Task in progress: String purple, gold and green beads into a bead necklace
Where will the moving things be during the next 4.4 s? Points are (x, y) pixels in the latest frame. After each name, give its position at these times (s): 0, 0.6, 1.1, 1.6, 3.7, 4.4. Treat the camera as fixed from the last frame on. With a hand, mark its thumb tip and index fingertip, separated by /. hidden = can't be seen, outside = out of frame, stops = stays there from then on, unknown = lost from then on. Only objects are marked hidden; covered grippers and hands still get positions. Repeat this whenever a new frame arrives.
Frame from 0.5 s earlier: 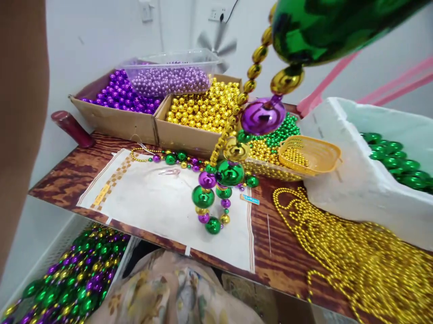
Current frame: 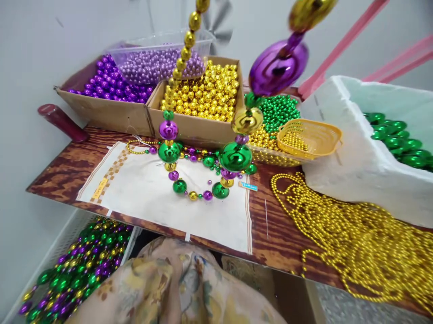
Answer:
purple, gold and green bead necklace: hidden (203, 176) (195, 187) (181, 197) hidden (195, 190)

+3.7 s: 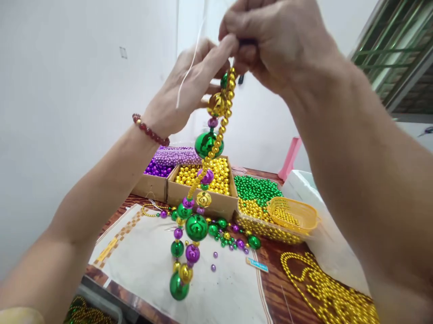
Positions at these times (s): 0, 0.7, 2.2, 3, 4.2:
purple, gold and green bead necklace: (200, 193) (201, 232) (194, 239) (195, 248) (192, 245)
left hand: (230, 44)/(228, 68) (217, 200)/(216, 202) (201, 223)/(196, 226) (205, 234)/(197, 238) (196, 240)/(191, 244)
right hand: (223, 32)/(227, 35) (208, 188)/(214, 198) (203, 242)/(198, 247) (198, 253)/(193, 254) (196, 234)/(199, 250)

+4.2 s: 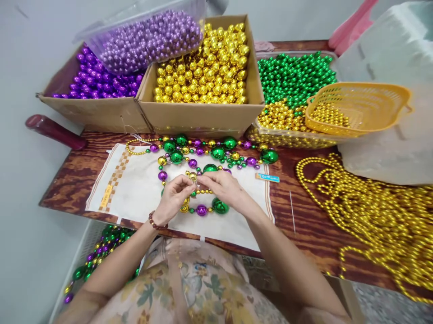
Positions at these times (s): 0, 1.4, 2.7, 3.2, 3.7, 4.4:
left hand: (196, 187)/(192, 189) (207, 189)/(200, 186) (200, 189)/(192, 188) (195, 179)/(192, 184) (186, 170)/(180, 172) (199, 176)/(195, 177)
right hand: (196, 176)/(203, 191) (200, 169)/(197, 172) (203, 186)/(201, 194) (192, 181)/(192, 185) (225, 179)/(227, 184) (203, 152)/(200, 155)

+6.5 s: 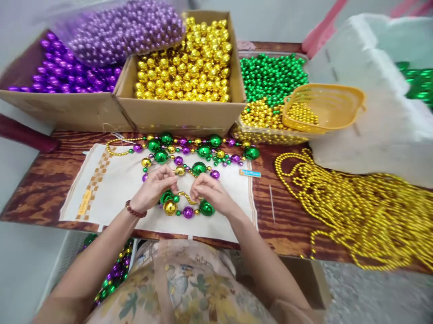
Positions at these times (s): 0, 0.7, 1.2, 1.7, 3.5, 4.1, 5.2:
blue and orange lighter: (250, 173) (250, 173) (250, 173) (250, 173) (250, 173) (250, 173) (255, 163)
pink thread snips: hidden hidden hidden hidden (188, 191) (238, 181) (251, 181)
left hand: (182, 177)/(174, 179) (188, 190)/(182, 189) (179, 194)/(175, 194) (176, 194)/(173, 195) (186, 175)/(180, 178) (187, 170)/(182, 172) (234, 248)/(240, 247)
right hand: (195, 186)/(196, 189) (191, 166)/(190, 170) (157, 166)/(157, 169) (154, 167)/(154, 168) (190, 195)/(191, 201) (238, 181)/(236, 176) (251, 167)/(247, 162)

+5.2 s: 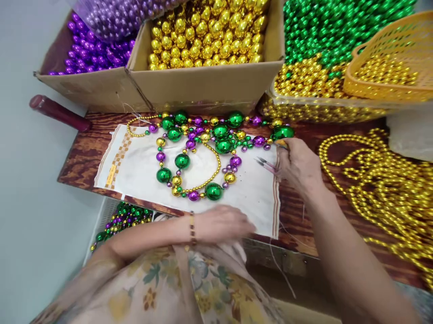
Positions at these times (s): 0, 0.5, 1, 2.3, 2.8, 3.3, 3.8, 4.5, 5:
purple, gold and green bead necklace: (196, 168) (190, 168) (189, 167) (196, 159) (196, 160) (197, 161) stops
blue and orange lighter: (283, 144) (220, 171) (200, 164) (198, 106) (199, 106) (199, 106) hidden hidden hidden
left hand: (243, 233)/(250, 233) (180, 192)/(186, 186) (176, 163)/(182, 161) (178, 100)/(181, 104) (178, 98)/(180, 104) (181, 96)/(186, 102) (183, 96)/(187, 104) (185, 98)/(190, 104) (193, 97)/(194, 107)
right hand: (277, 148)/(273, 143) (214, 176)/(212, 173) (190, 169)/(190, 163) (193, 108)/(193, 109) (192, 110)/(197, 108) (194, 95)/(198, 114) (194, 96)/(197, 115) (196, 99)/(198, 114) (204, 102)/(206, 119)

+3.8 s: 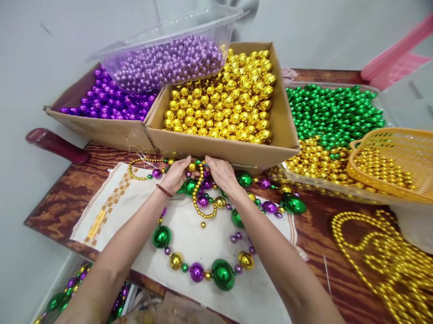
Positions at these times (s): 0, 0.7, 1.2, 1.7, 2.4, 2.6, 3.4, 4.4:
purple, gold and green bead necklace: (202, 224) (201, 224) (201, 225) (201, 225) (202, 225) (202, 226) (207, 231) (200, 247)
blue and orange lighter: hidden hidden hidden hidden hidden hidden (308, 228) outside
left hand: (195, 155)/(198, 161) (196, 156)/(200, 162) (205, 157)/(204, 165) (205, 157)/(204, 165) (206, 157)/(205, 165) (206, 157)/(204, 165) (214, 170)/(213, 166) (203, 200)/(203, 179)
right hand: (206, 156)/(205, 171) (207, 158)/(206, 170) (214, 162)/(214, 175) (215, 161)/(214, 172) (214, 162)/(214, 172) (213, 163)/(214, 173) (298, 222)/(294, 220) (273, 217)/(259, 218)

